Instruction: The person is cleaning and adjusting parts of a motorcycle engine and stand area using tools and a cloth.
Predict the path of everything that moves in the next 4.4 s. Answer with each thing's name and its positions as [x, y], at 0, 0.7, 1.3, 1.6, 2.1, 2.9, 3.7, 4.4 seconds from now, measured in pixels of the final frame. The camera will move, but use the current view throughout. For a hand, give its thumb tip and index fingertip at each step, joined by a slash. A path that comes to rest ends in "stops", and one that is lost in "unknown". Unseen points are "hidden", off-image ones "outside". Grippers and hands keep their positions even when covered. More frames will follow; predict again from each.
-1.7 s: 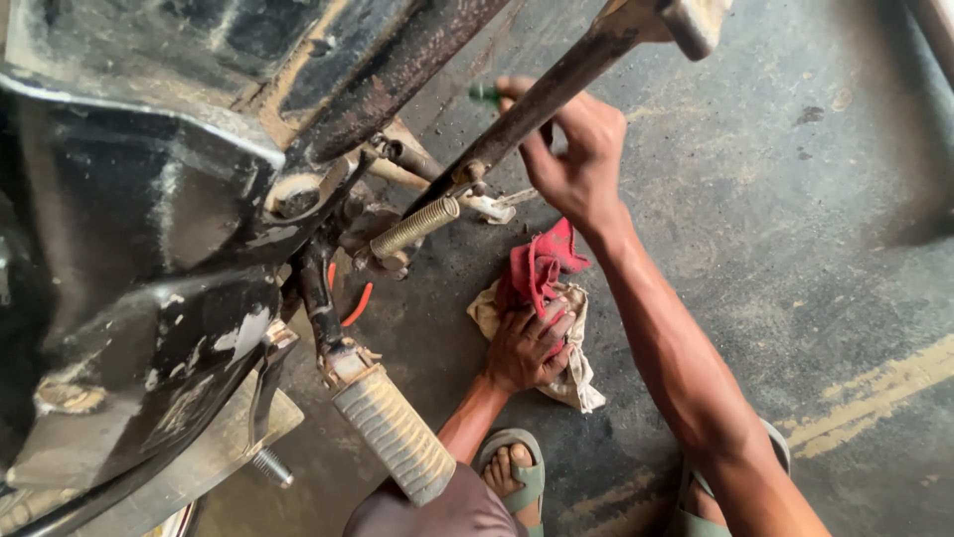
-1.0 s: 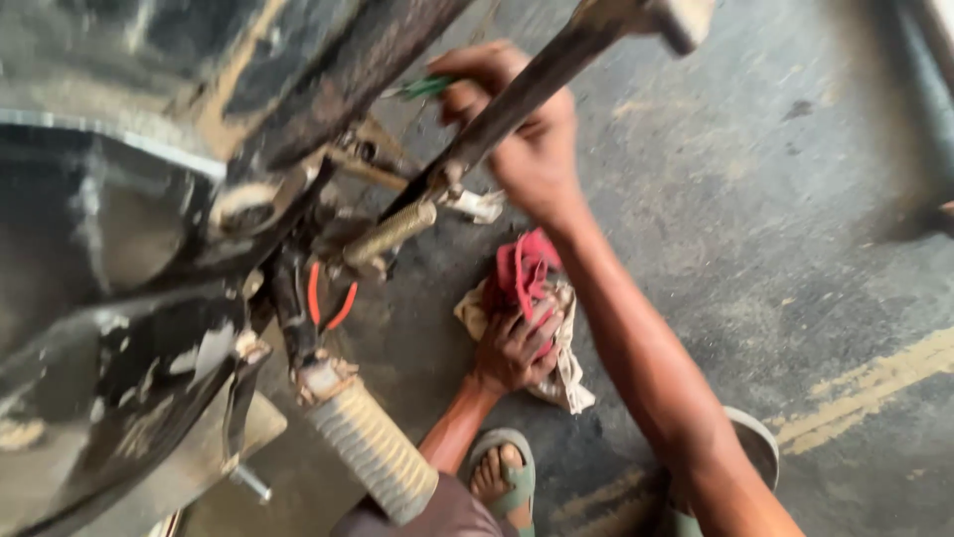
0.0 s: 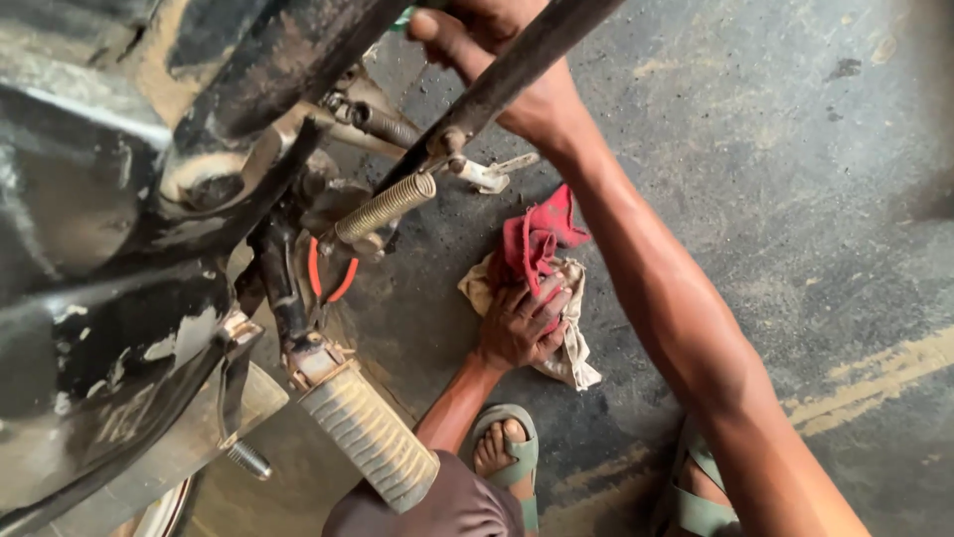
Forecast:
green-handled screwdriver: [402, 19] [394, 68] [361, 58] [383, 60] [364, 68] [361, 74] [390, 99] [357, 209]
right hand: [424, 23]/[419, 23] [423, 72]/[404, 55] [384, 62]/[369, 40] [412, 64]/[394, 47] [404, 71]/[381, 47] [392, 70]/[384, 70] [417, 108]/[401, 92] [391, 209]/[383, 194]

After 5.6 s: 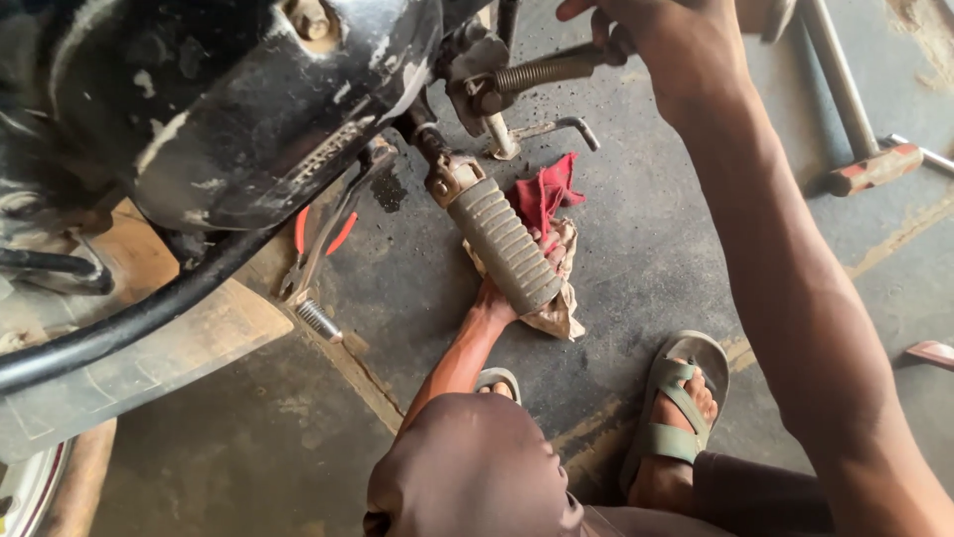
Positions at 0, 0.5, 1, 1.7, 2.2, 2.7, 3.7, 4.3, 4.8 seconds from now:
green-handled screwdriver: hidden hidden hidden [600, 126] [582, 182] [585, 141] [613, 370] [607, 224] outside
red cloth: [546, 197] [548, 197] [549, 194] [555, 221] [477, 262] [481, 292] [399, 315] [565, 270] [453, 277]
dirty beige cloth: [549, 291] [549, 291] [549, 291] [549, 291] [545, 235] [543, 242] [640, 434] [605, 384] [605, 384]
left hand: [559, 276]/[562, 248] [560, 277]/[564, 247] [555, 275]/[561, 249] [489, 269]/[489, 254] [454, 223]/[455, 200] [465, 294]/[460, 259] [386, 317]/[393, 255] [560, 261]/[570, 253] [483, 282]/[469, 261]
right hand: outside outside/[568, 5] outside/[594, 11] [602, 138]/[603, 115] [563, 186]/[556, 170] [597, 149]/[598, 133] [625, 357]/[626, 351] [575, 279]/[581, 292] outside

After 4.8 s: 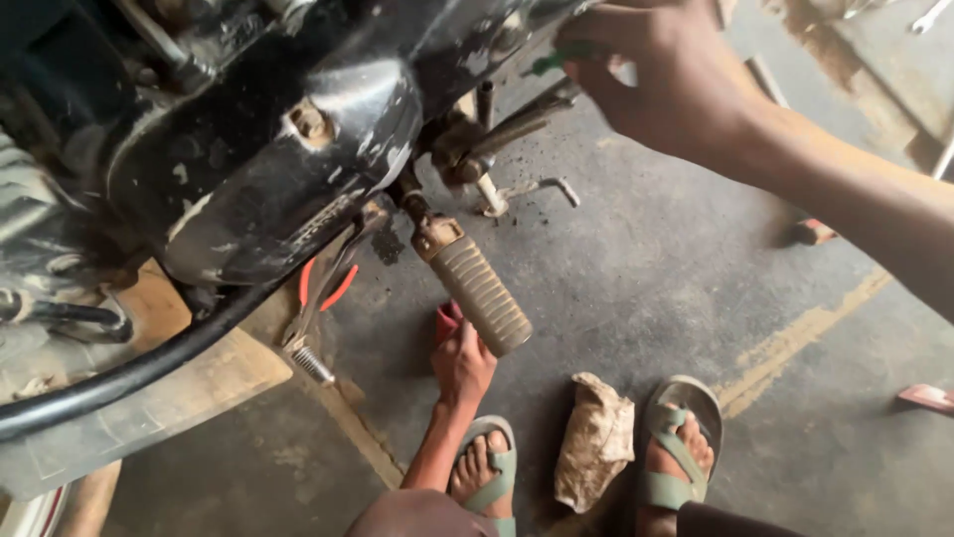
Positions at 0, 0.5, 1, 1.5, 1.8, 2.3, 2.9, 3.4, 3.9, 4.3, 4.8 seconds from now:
green-handled screwdriver: [558, 60] [458, 56] [469, 64] [480, 66] [550, 45] [689, 136] [642, 201] [612, 243] [660, 270] stops
red cloth: [449, 321] [459, 309] [455, 308] [458, 309] [457, 312] [498, 320] [501, 311] [490, 315] [483, 316] [494, 315] [485, 316]
red-headed hammer with metal handle: [775, 97] [775, 97] [775, 97] [775, 97] [775, 97] [775, 97] [775, 97] [775, 97] [840, 133] [826, 123] [763, 125]
left hand: [476, 325]/[463, 305] [481, 315]/[478, 317] [481, 314]/[476, 315] [486, 315]/[481, 315] [491, 324]/[486, 320] [499, 357]/[501, 321] [486, 342]/[499, 300] [497, 347]/[497, 330] [495, 349]/[493, 331] [497, 344]/[492, 329] [486, 346]/[483, 333]
right hand: [570, 52]/[567, 47] [506, 58]/[508, 56] [506, 50]/[523, 60] [506, 63]/[511, 60] [574, 56]/[565, 65] [662, 156]/[664, 153] [574, 119]/[571, 128] [587, 246]/[592, 246] [785, 194]/[809, 190] [665, 202]/[665, 185] [631, 216]/[635, 194]

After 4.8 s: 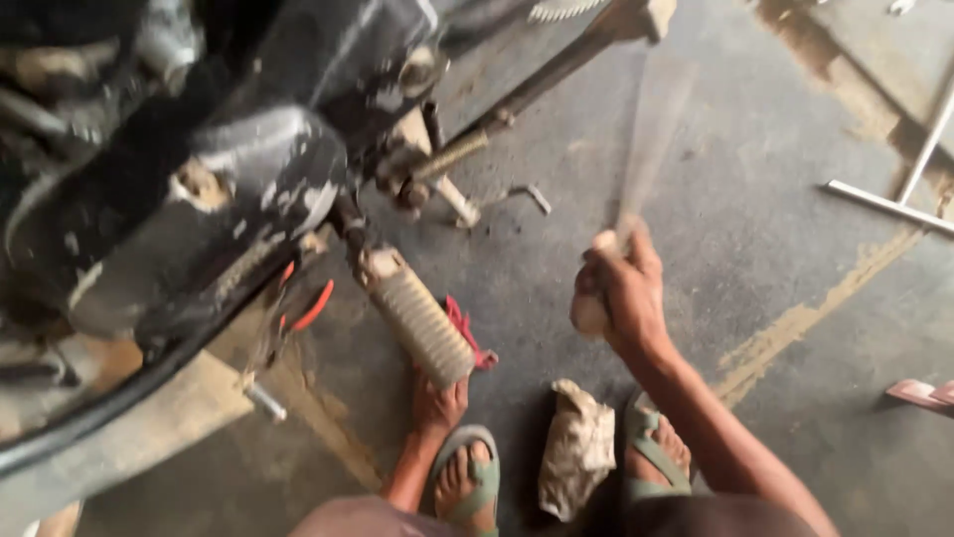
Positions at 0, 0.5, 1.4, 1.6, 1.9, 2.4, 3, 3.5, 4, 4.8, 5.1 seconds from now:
red-headed hammer with metal handle: [629, 209] [596, 203] [539, 206] [538, 217] [632, 215] [650, 202] [568, 219] [618, 224] [503, 227] [563, 208] [569, 216]
right hand: [591, 240]/[598, 214] [560, 250]/[569, 220] [533, 247]/[534, 216] [527, 259]/[525, 223] [605, 245]/[605, 229] [609, 230]/[604, 220] [542, 258]/[536, 254] [575, 244]/[567, 259] [507, 244]/[509, 256] [529, 227]/[532, 246] [529, 233]/[525, 252]

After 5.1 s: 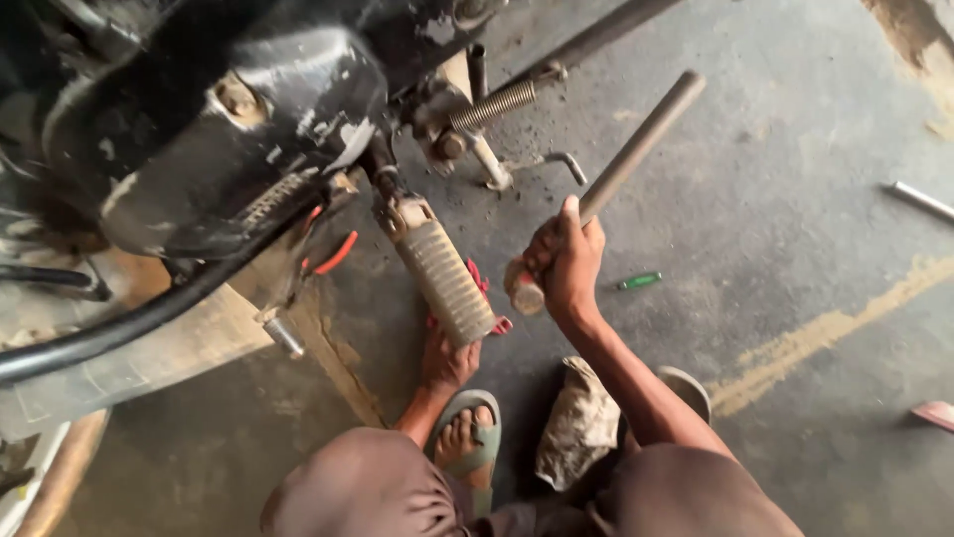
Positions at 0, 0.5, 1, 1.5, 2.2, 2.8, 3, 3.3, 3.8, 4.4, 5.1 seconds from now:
red cloth: [480, 295] [479, 309] [486, 267] [524, 284] [528, 146] [523, 129] [524, 145] [525, 170] [519, 117] [529, 155] [527, 160]
red-headed hammer with metal handle: [599, 194] [699, 198] [805, 186] [806, 219] stops
left hand: [482, 337]/[482, 321] [472, 332]/[472, 323] [432, 288]/[445, 273] [477, 296]/[483, 273] [446, 330]/[441, 305] [449, 339]/[433, 305] [453, 344]/[441, 311] [452, 330]/[439, 300] [457, 333]/[439, 297] [454, 341]/[439, 308] [444, 326]/[444, 310]
right hand: [556, 207]/[549, 227] [694, 234]/[702, 243] [812, 209]/[831, 202] [535, 274]/[533, 259] [476, 169]/[475, 138] [478, 157]/[468, 120] [503, 180]/[489, 157] [564, 137]/[561, 122] [504, 131]/[506, 134] [519, 132]/[520, 116] [533, 144]/[517, 129]

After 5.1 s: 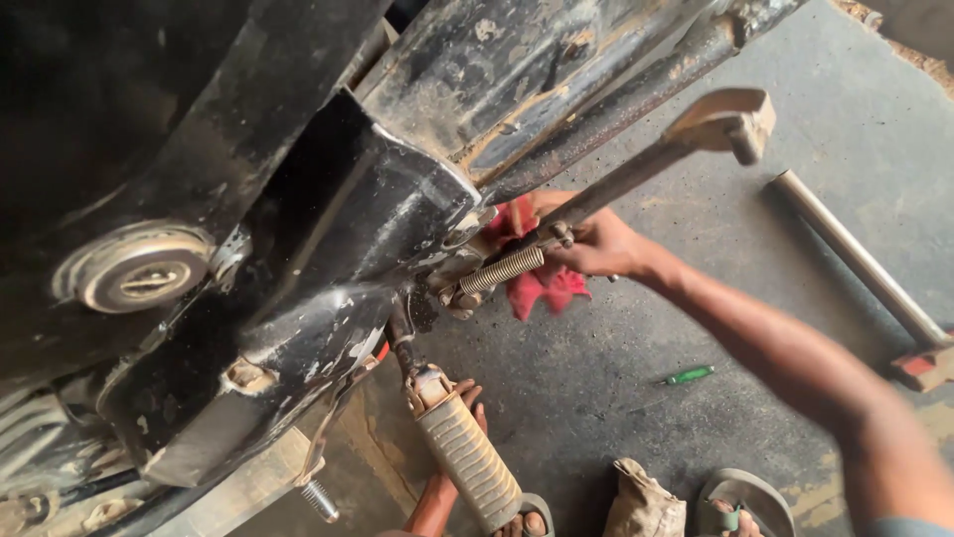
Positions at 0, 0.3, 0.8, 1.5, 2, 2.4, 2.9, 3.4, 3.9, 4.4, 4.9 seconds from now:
red cloth: [537, 268] [527, 221] [509, 222] [520, 261] [517, 201] [514, 206] [491, 211] [508, 197] [498, 210] [503, 207] [486, 204]
left hand: [479, 405]/[477, 390] [478, 404]/[467, 381] [478, 407]/[476, 390] [478, 422]/[470, 397] [487, 440]/[468, 407] [484, 438]/[465, 399] [469, 417]/[467, 400] [471, 414]/[469, 398] [466, 416]/[464, 400] [470, 411]/[467, 395] [474, 411]/[471, 394]
right hand: [541, 251]/[522, 237] [521, 254]/[537, 210] [492, 265]/[478, 247] [537, 290]/[534, 286] [489, 256]/[494, 248] [497, 264]/[491, 255] [512, 280]/[488, 261] [511, 233]/[518, 189] [511, 243]/[503, 206] [495, 223]/[497, 210] [486, 249]/[500, 217]

